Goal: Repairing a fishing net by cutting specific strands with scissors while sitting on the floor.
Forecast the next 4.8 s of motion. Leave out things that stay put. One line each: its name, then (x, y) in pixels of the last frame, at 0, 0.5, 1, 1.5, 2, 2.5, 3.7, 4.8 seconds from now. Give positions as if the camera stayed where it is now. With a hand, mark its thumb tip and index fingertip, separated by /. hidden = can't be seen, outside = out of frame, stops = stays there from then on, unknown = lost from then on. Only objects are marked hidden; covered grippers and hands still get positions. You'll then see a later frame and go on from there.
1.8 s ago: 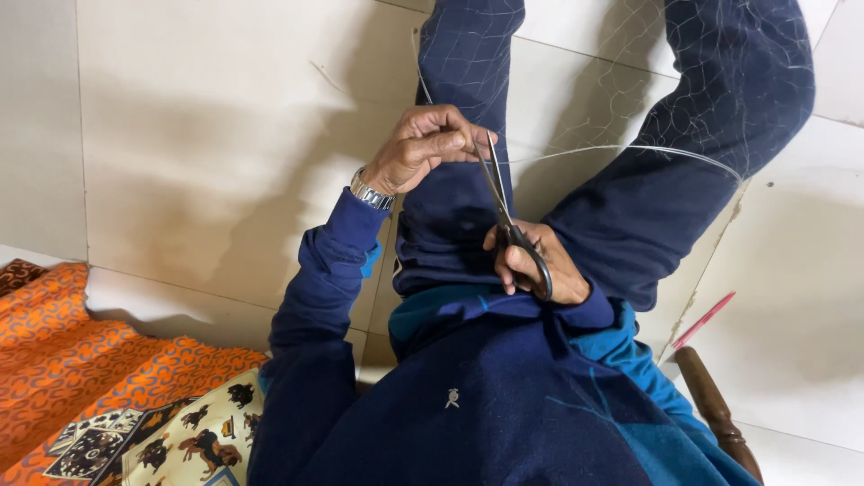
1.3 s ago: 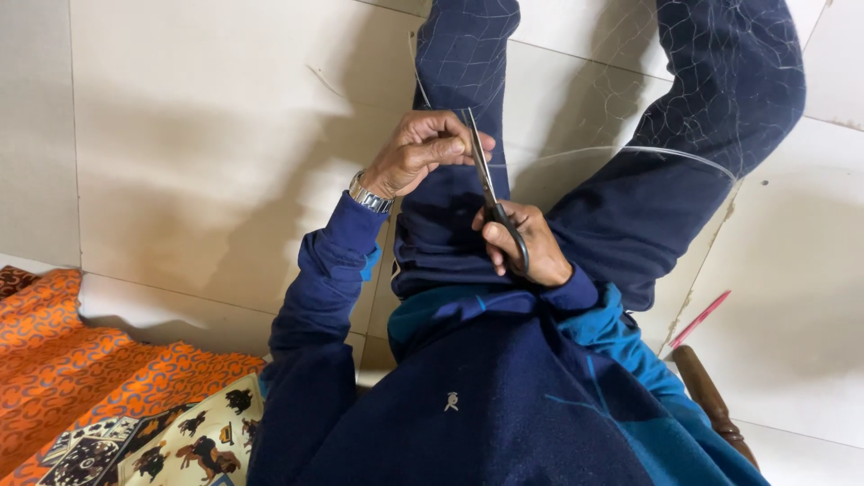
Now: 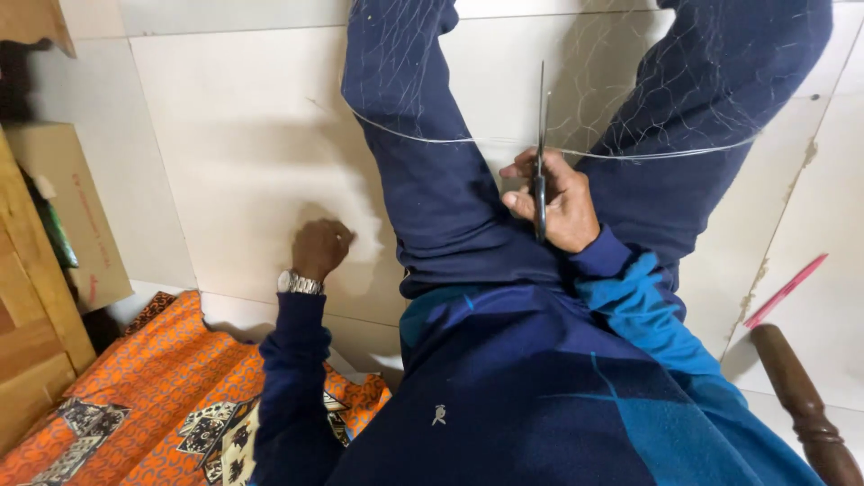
black-handled metal scissors: (540, 165) (521, 188) (580, 128) (576, 167) (567, 170) (572, 159) (502, 201) outside
clear nylon fishing net: (574, 81) (595, 74) (605, 62) (611, 58) (605, 62) (606, 60) (587, 62) outside
left hand: (355, 237)/(349, 231) (444, 122)/(458, 119) (449, 143)/(461, 141) (449, 121)/(453, 115) (478, 136)/(476, 144) (468, 131)/(467, 143) (469, 128)/(470, 140) (557, 135)/(560, 90)
right hand: (502, 197)/(518, 156) (492, 221)/(499, 181) (514, 157)/(542, 138) (509, 177)/(536, 159) (503, 176)/(529, 158) (510, 168)/(538, 150) (499, 219)/(473, 218) outside

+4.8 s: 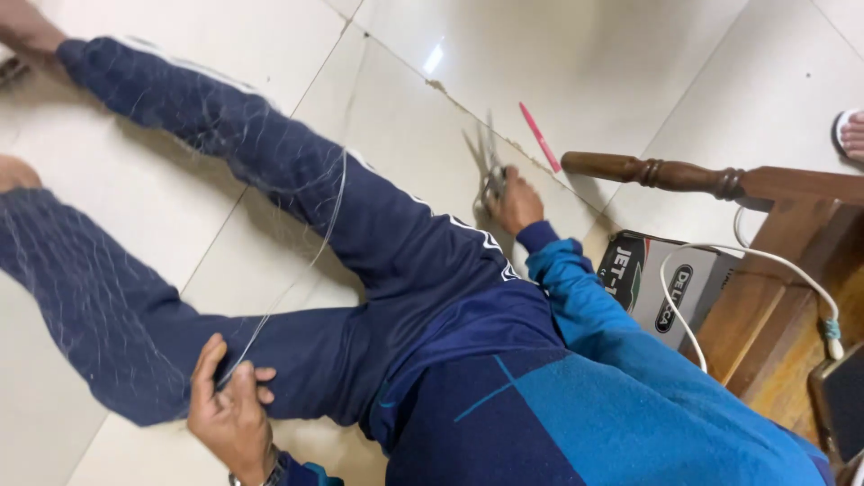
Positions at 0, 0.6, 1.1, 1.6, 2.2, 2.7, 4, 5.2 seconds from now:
black-handled metal scissors: (486, 165) (446, 332) (446, 332) hidden hidden hidden hidden hidden
pink netting needle: (539, 136) (503, 226) (367, 272) (322, 436) (327, 399) (331, 373) (354, 339) (425, 267)
clear nylon fishing net: (182, 236) (163, 278) (171, 305) (201, 331) (184, 303) (189, 297) (177, 284) (187, 289)
left hand: (246, 366)/(215, 345) (181, 346)/(173, 339) (180, 364)/(168, 361) (185, 348)/(185, 340) (230, 314)/(198, 298) (226, 300)/(213, 281) (227, 309)/(209, 296) (232, 309)/(232, 288)
right hand: (492, 194)/(506, 171) (498, 233)/(505, 229) (392, 284)/(373, 276) (334, 426)/(326, 414) (334, 402)/(336, 394) (337, 384)/(335, 378) (358, 354)/(357, 350) (423, 273)/(411, 261)

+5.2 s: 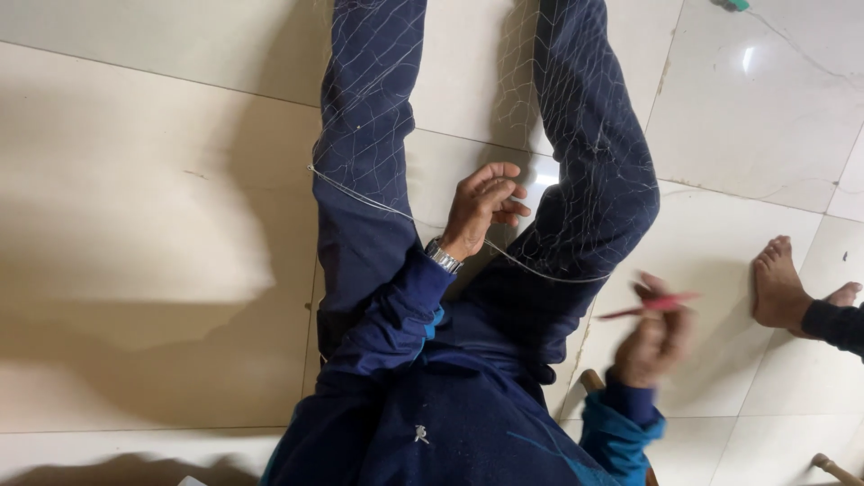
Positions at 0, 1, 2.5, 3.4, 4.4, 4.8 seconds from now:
black-handled metal scissors: hidden hidden (565, 310) (672, 308) (538, 219) (526, 191)
pink netting needle: (649, 308) (545, 260) stops
clear nylon fishing net: (499, 142) (491, 139) (463, 154) (504, 113) (495, 96) (493, 86)
left hand: (508, 186)/(515, 174) (505, 163)/(508, 151) (441, 151)/(426, 141) (492, 156)/(484, 142) (492, 155)/(486, 156) (498, 159)/(493, 161)
right hand: (651, 311)/(659, 297) (582, 347)/(589, 342) (569, 336)/(578, 330) (690, 352)/(643, 311) (557, 231)/(530, 245) (539, 194)/(522, 221)

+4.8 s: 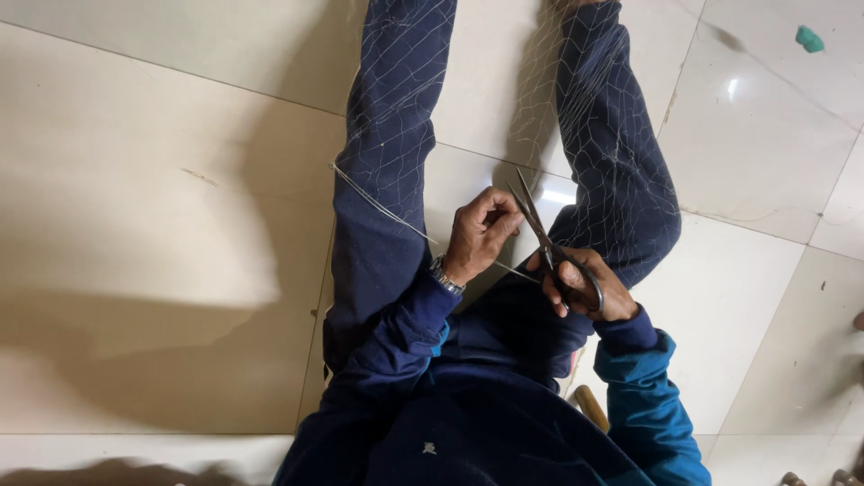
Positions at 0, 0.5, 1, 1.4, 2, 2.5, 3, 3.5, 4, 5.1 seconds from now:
black-handled metal scissors: (548, 248) (552, 247) (574, 257) (559, 258) (594, 264) (598, 267) (596, 257) (608, 281) (541, 290) (563, 264)
clear nylon fishing net: (520, 135) (501, 137) (508, 145) (516, 169) (491, 165) (494, 162) (501, 166) (514, 157) (518, 157) (498, 159)
left hand: (521, 212)/(515, 214) (527, 214)/(522, 217) (503, 199)/(491, 198) (489, 191)/(474, 192) (492, 204)/(486, 199) (490, 206)/(493, 198) (505, 210)/(505, 210) (493, 215)/(496, 215) (497, 222)/(498, 226) (477, 191)/(480, 195)
right hand: (563, 257)/(541, 276) (569, 261)/(540, 268) (585, 288)/(547, 261) (538, 285)/(546, 250) (573, 304)/(565, 263) (575, 305)/(567, 264) (574, 290)/(571, 254) (604, 326)/(577, 279) (545, 321)/(531, 315) (535, 295)/(551, 254)

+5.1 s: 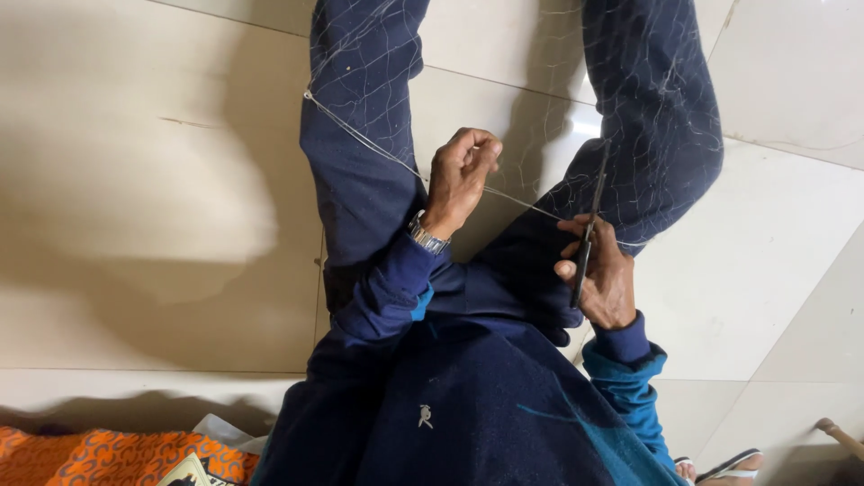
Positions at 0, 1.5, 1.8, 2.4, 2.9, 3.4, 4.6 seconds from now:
black-handled metal scissors: (590, 229) (626, 260) (623, 263) (616, 262) (604, 259) (621, 247) (542, 247)
clear nylon fishing net: (520, 108) (533, 135) (534, 138) (534, 137) (537, 138) (542, 129) (547, 113)
left hand: (495, 145)/(498, 150) (509, 212)/(510, 190) (505, 210)/(505, 190) (499, 194)/(500, 200) (514, 208)/(511, 230) (487, 180)/(488, 187) (499, 221)/(503, 221)
right hand: (556, 264)/(577, 217) (572, 266)/(602, 251) (569, 270)/(597, 254) (564, 271)/(589, 255) (556, 273)/(581, 254) (572, 261)/(597, 244) (530, 283)/(549, 254)

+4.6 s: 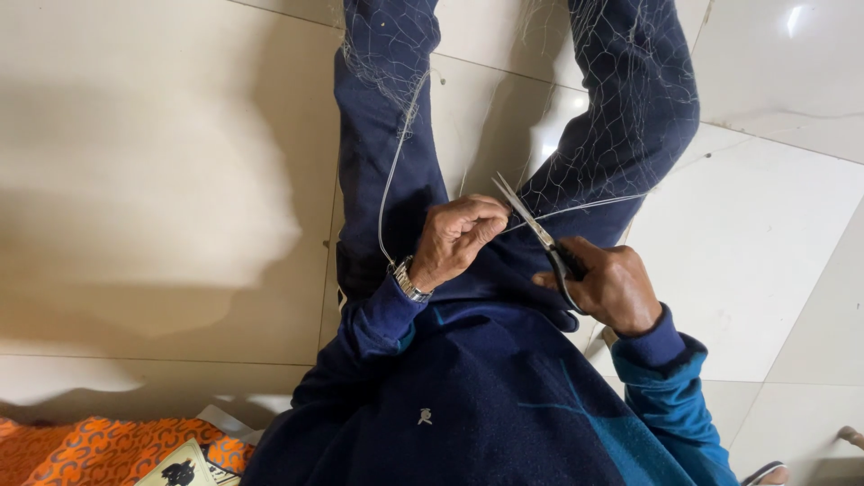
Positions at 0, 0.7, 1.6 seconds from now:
black-handled metal scissors: (548, 244) (517, 259) (534, 267)
left hand: (501, 217)/(505, 217) (473, 198)/(480, 203) (460, 201)/(467, 204)
right hand: (537, 281)/(555, 251) (532, 282)/(508, 284) (533, 303)/(530, 297)

